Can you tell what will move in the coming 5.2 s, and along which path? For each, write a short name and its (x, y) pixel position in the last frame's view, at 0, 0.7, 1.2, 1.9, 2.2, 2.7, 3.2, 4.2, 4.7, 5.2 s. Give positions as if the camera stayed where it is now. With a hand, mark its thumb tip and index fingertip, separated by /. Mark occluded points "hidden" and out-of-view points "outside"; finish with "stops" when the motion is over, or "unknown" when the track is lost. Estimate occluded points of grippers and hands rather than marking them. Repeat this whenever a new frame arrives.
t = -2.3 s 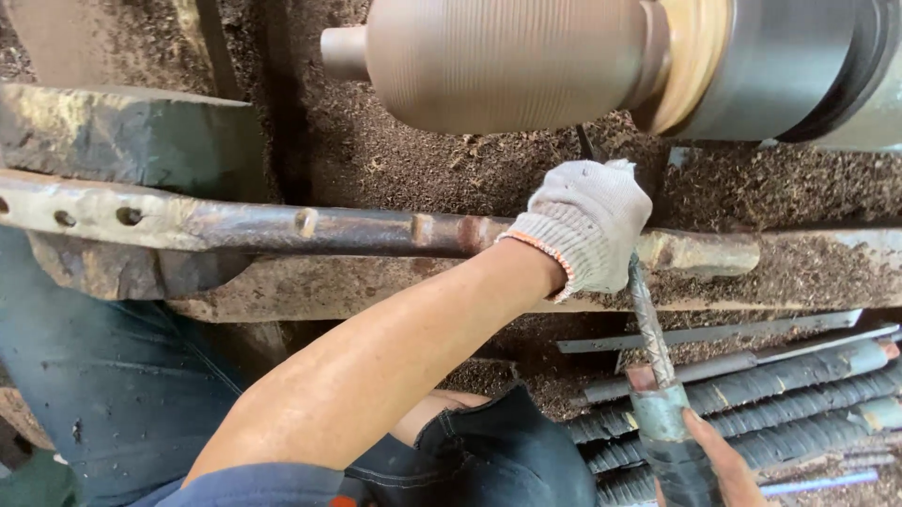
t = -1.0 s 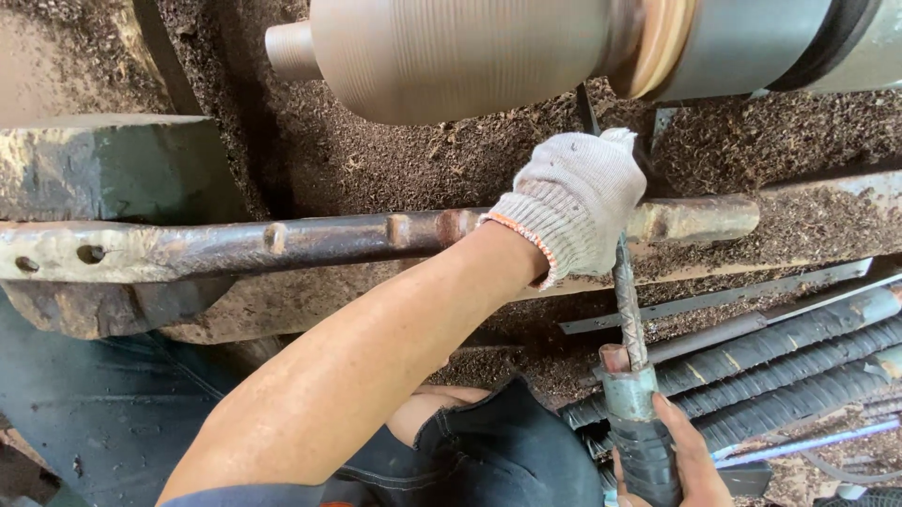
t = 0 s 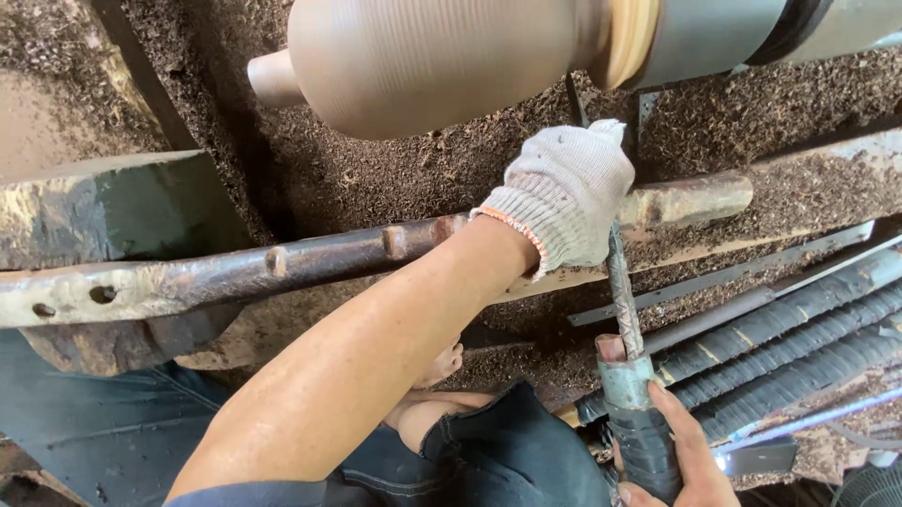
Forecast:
long turning chisel with black-wrapped handle and silvery shaft: (629, 387) (622, 388) (685, 440) (764, 505) outside (717, 422) (769, 405) stops
long turning chisel with black-wrapped handle and dark shaft: (796, 380) (796, 380) (796, 380) (796, 380) (796, 380) (796, 380) (796, 380) (665, 450) (657, 477) (618, 453)
left hand: (588, 242)/(589, 182) (589, 240)/(589, 188) (639, 125)/(705, 65) (494, 209)/(509, 92) (388, 203)/(372, 78) (291, 237)/(259, 151) (285, 318)/(239, 269) (301, 323)/(258, 271) (288, 297)/(234, 251) (250, 262)/(203, 226)

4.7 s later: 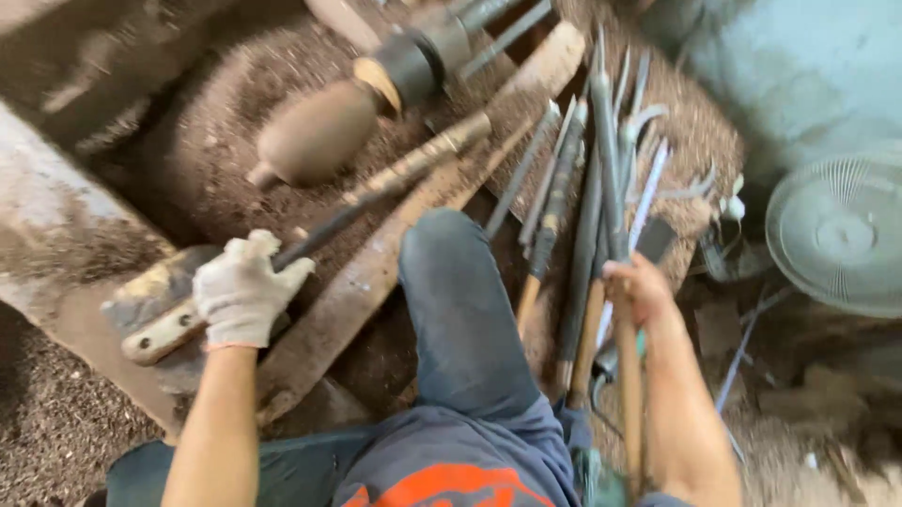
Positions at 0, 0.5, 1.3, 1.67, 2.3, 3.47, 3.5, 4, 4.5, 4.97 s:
long turning chisel with black-wrapped handle and dark shaft: (616, 246) (597, 267) (585, 280) (593, 250) hidden (574, 222) (574, 223) (586, 224) (540, 171) (615, 246)
black power cord: (599, 401) (599, 401) (658, 499) hidden hidden hidden hidden hidden hidden hidden
left hand: (312, 265)/(268, 251) (281, 279)/(244, 266) (291, 307)/(264, 299) (305, 274)/(262, 254) (333, 232)/(287, 213) (437, 111)/(438, 75) (437, 112)/(438, 78) (437, 122)/(436, 114) stops
right hand: (606, 267)/(610, 256) (600, 287)/(611, 257) outside (593, 271)/(630, 246) (875, 181)/(838, 178) (619, 245)/(602, 243) (621, 244)/(605, 246) (657, 259)/(642, 247) unknown

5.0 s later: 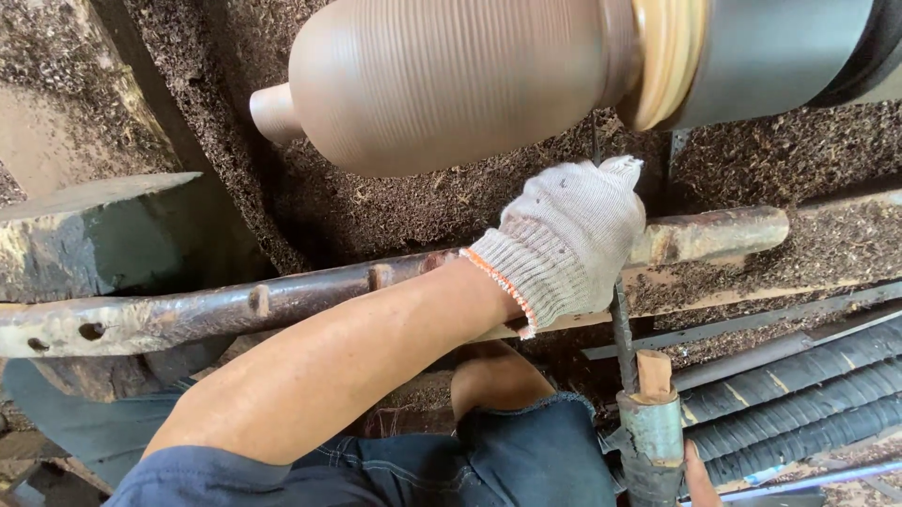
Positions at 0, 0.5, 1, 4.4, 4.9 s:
long turning chisel with black-wrapped handle and dark shaft: (651, 425) (651, 425) (655, 426) (633, 396) (629, 400)
left hand: (590, 260)/(597, 239) (578, 266)/(590, 247) (589, 256)/(602, 232) (579, 252)/(583, 223) (577, 246)/(587, 209)

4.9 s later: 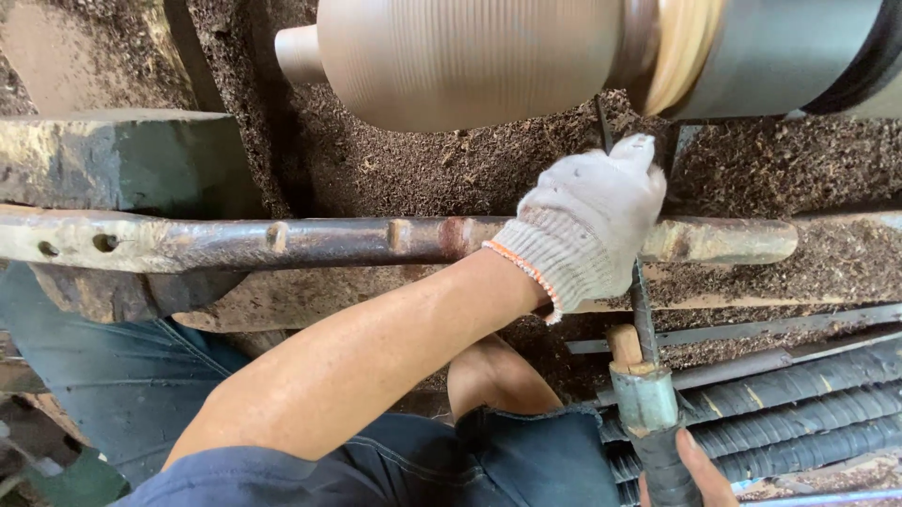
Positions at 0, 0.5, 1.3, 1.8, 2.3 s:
long turning chisel with black-wrapped handle and dark shaft: (644, 400) (615, 433) (595, 420) stops
left hand: (614, 240)/(627, 205) (640, 250)/(650, 228) (607, 265)/(616, 238) (610, 277)/(615, 247) (607, 273)/(616, 244)

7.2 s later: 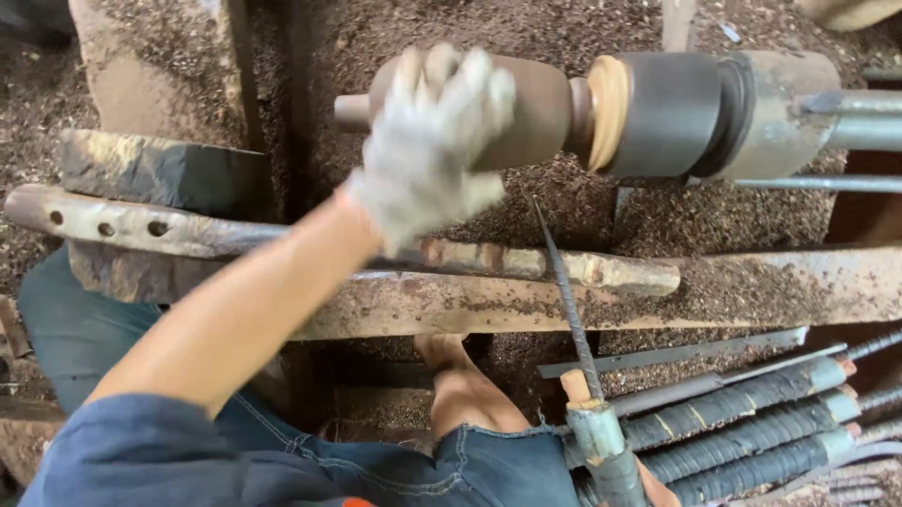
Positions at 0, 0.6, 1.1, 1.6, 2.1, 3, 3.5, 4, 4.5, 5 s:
long turning chisel with black-wrapped handle and dark shaft: hidden (618, 399) (606, 397) (598, 406) (601, 389) (602, 391) (592, 399) (598, 401) (618, 398) (602, 397)
left hand: (496, 186)/(510, 101) (555, 279)/(551, 260) (563, 272)/(558, 249) (569, 270)/(572, 248) (562, 272)/(562, 256) (568, 268)/(567, 244) (568, 275)/(570, 250) (566, 277)/(571, 253) (566, 277)/(561, 259) (568, 270)/(568, 248)

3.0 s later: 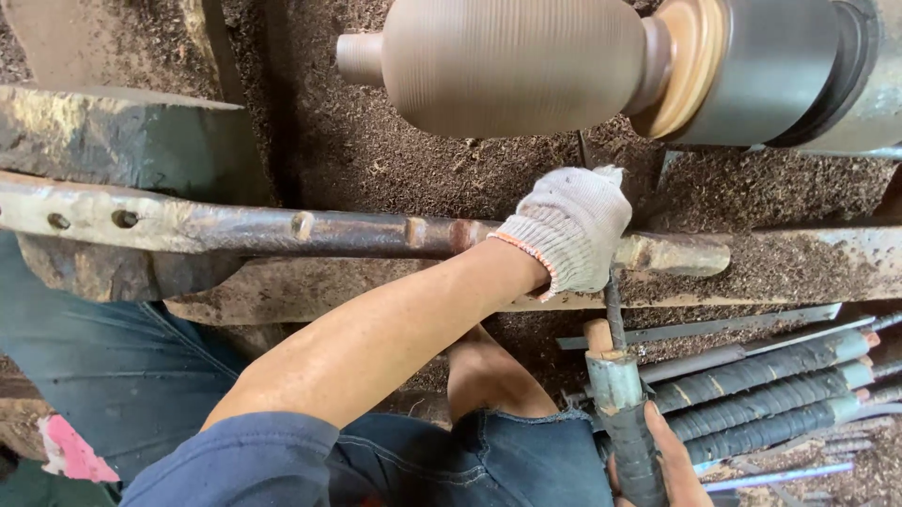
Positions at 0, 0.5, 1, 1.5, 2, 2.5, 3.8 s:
long turning chisel with black-wrapped handle and dark shaft: (613, 380) (599, 386) (605, 387) (628, 387) (610, 384) (594, 383) (627, 392)
left hand: (592, 253)/(593, 224) (592, 261)/(595, 231) (590, 264)/(597, 236) (592, 265)/(585, 242) (593, 256)/(593, 229) (594, 251)/(612, 222) (603, 232)/(603, 205)
right hand: (658, 428)/(625, 452) (612, 472)/(630, 423) (643, 437)/(623, 425) (669, 408)/(639, 428) (641, 418)/(616, 417) (609, 444)/(616, 414) (662, 475)/(642, 480)

